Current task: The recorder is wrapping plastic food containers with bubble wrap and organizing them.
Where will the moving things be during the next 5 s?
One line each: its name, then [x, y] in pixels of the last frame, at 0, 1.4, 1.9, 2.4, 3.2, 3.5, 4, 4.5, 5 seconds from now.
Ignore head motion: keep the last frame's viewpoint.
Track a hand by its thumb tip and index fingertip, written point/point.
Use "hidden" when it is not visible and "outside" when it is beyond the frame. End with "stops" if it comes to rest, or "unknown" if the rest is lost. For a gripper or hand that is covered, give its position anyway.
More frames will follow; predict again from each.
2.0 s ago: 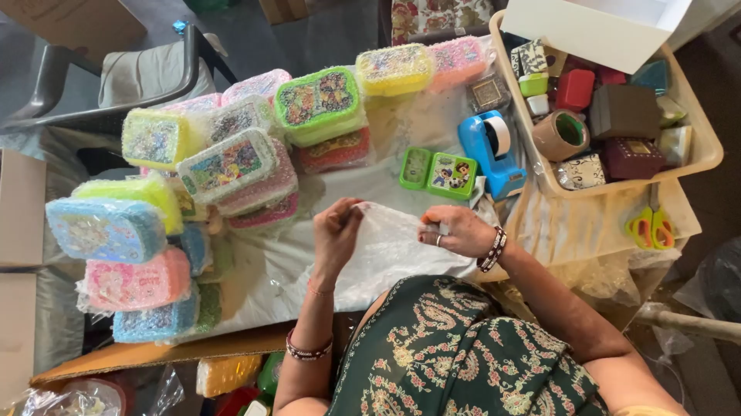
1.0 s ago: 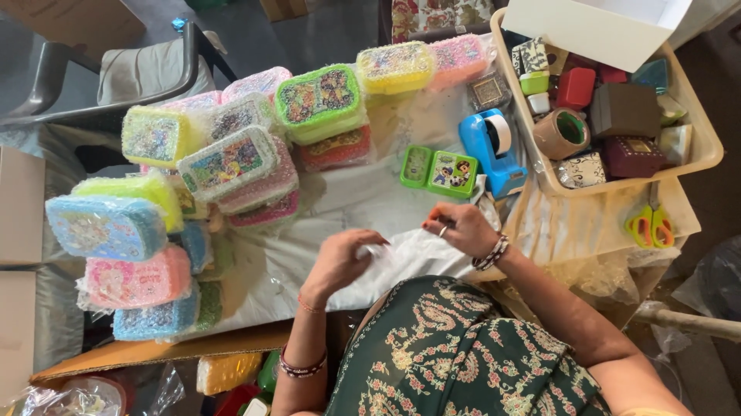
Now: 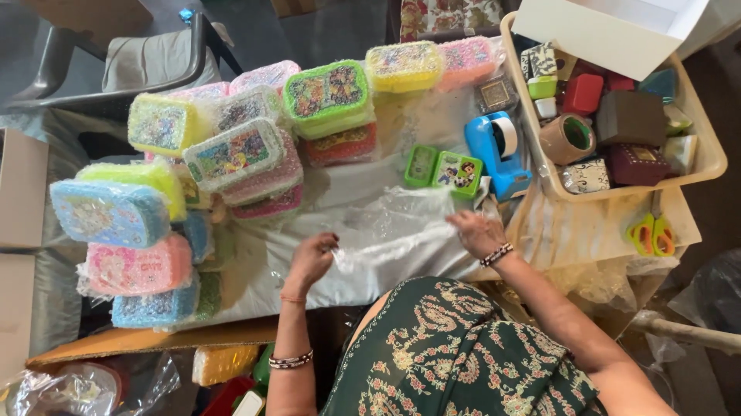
clear bubble wrap sheet: [396, 229] [395, 231] [394, 231] [394, 231] [394, 231] [394, 231] [407, 218] [405, 210] [405, 210]
small green two-compartment container: [442, 171] [442, 171] [438, 174] [416, 187] [402, 246] [406, 245] [407, 225] [400, 217] [399, 211]
left hand: [328, 252]/[337, 247] [407, 256]/[393, 220] [407, 255]/[392, 220] [407, 257]/[393, 221] [398, 251]/[380, 222] [407, 274]/[397, 230] [410, 251]/[408, 209] [407, 240]/[401, 200] [408, 269]/[409, 244]
right hand: [460, 223]/[449, 219] [449, 188]/[450, 186] [448, 189]/[456, 151] [437, 201]/[449, 165] [419, 226]/[413, 219] [438, 224]/[426, 206] [458, 170]/[464, 158] [415, 224]/[408, 200] [414, 228]/[406, 192]

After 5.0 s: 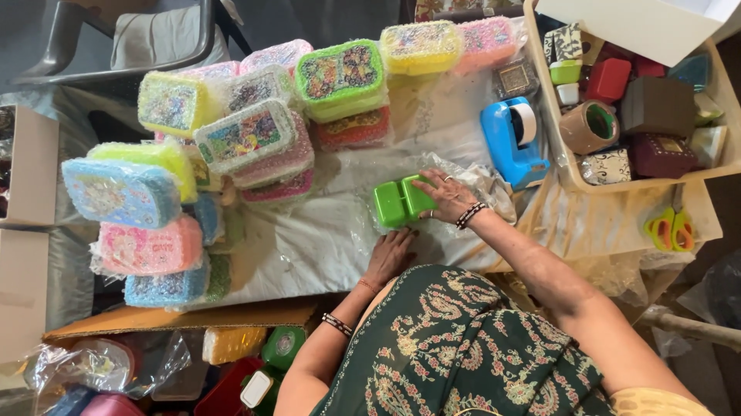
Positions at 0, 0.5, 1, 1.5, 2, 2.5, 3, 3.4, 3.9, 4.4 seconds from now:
clear bubble wrap sheet: [415, 203] [413, 202] [414, 199] [413, 200] [412, 201] [412, 201] [411, 201] [410, 202] [413, 190] [415, 187]
left hand: [414, 259]/[415, 234] [410, 241]/[410, 239] [415, 245]/[412, 240] [419, 231]/[428, 225] [424, 246]/[429, 245] [421, 236]/[417, 232] [424, 245]/[418, 240] [407, 251]/[412, 242] [402, 195]/[406, 190] [403, 191]/[400, 181]

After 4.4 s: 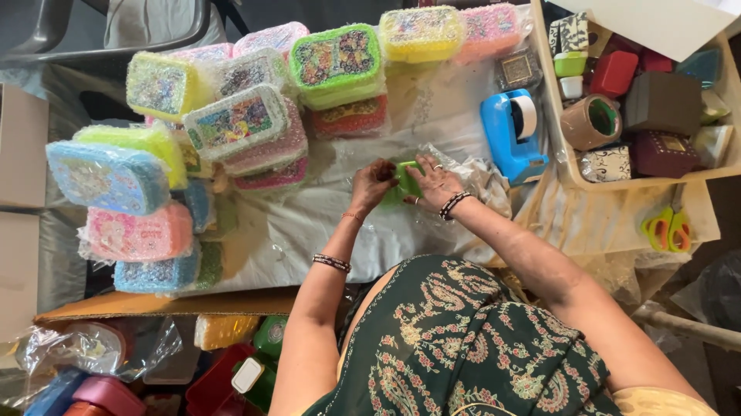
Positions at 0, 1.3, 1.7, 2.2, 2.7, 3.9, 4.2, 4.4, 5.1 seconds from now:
crumpled white rag: [489, 186] [489, 186] [489, 186] [489, 186] [489, 186] [489, 186] [489, 186] [489, 186] [469, 174]
left hand: [397, 180]/[393, 169] [404, 204]/[404, 191] [408, 197]/[406, 170] [408, 197]/[408, 172] [408, 196]/[408, 172] [412, 201]/[405, 172] [411, 201]/[405, 173] [407, 196]/[404, 172] [409, 200]/[413, 182]
right hand: [405, 202]/[409, 167] [418, 202]/[409, 170] [411, 203]/[411, 168] [428, 241]/[432, 215] [433, 231]/[441, 215] [458, 156]/[460, 153] [423, 198]/[411, 177] [425, 196]/[410, 174] [458, 162]/[455, 146]

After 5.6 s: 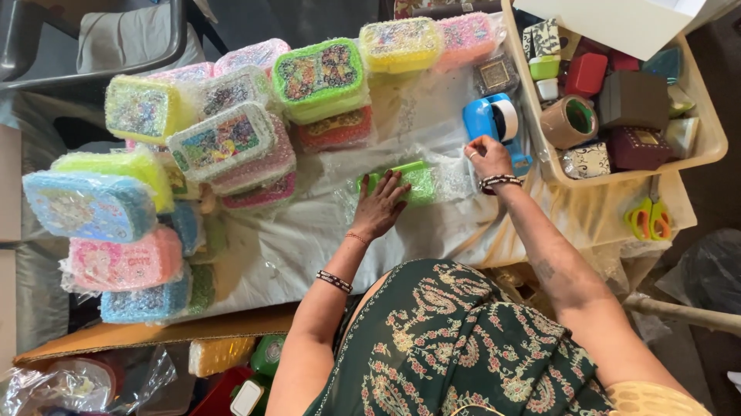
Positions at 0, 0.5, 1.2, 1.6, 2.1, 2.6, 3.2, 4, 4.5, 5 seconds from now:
crumpled white rag: [463, 173] [467, 161] [520, 216] stops
left hand: [405, 203]/[408, 185] [406, 203]/[409, 184] [404, 203]/[407, 184] [400, 200]/[391, 172] [347, 168]/[360, 151] [367, 162]/[365, 167] [396, 204]/[380, 184] [394, 204]/[398, 187] stops
right hand: [464, 150]/[471, 148] [453, 198]/[472, 161] [479, 200]/[480, 186] [419, 208]/[404, 178] [416, 220]/[402, 179] [416, 223]/[402, 179] [415, 223]/[402, 177] [423, 157]/[409, 155] [418, 151]/[415, 151] [418, 153]/[407, 152]

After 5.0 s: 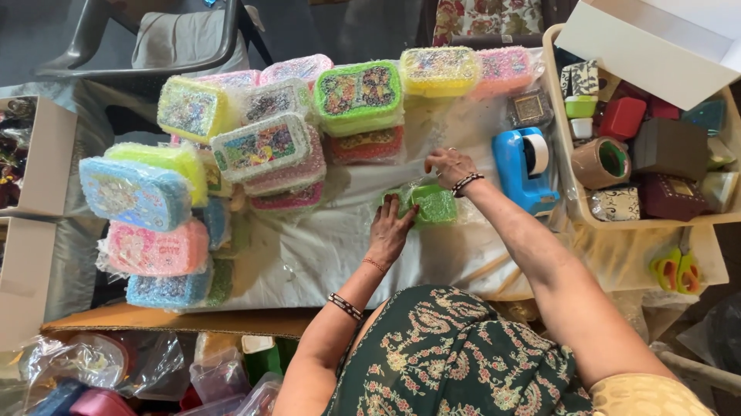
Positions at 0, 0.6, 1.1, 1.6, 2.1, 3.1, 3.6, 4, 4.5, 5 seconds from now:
strip of clear tape: hidden hidden hidden hidden hidden hidden hidden hidden [549, 189] [537, 178]
left hand: [411, 221]/[418, 204] [411, 221]/[416, 204] [410, 221]/[416, 204] [411, 222]/[417, 205] [410, 222]/[416, 204] [379, 210]/[375, 200] [406, 228]/[401, 207] stops
right hand: [441, 173]/[429, 171] [430, 171]/[427, 172] [429, 185]/[424, 183] [425, 182]/[418, 175] [437, 162]/[432, 160] [413, 213]/[397, 194] [414, 211]/[404, 193] [487, 210]/[486, 199] [558, 188]/[559, 184] [539, 179]/[542, 185]

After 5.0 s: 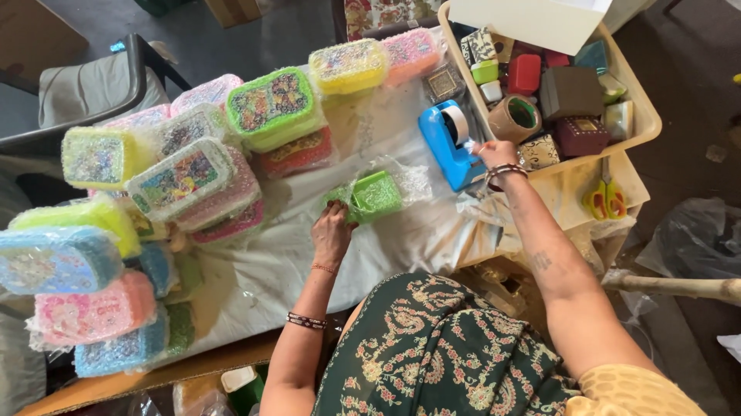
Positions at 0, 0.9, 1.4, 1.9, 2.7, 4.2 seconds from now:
strip of clear tape: [470, 147] [488, 183] [402, 193] [347, 195] [344, 208] hidden
right hand: [472, 147]/[476, 153] [491, 178]/[490, 177] [407, 188]/[402, 191] [343, 193]/[344, 197] [348, 205]/[353, 205] [369, 225]/[347, 209]

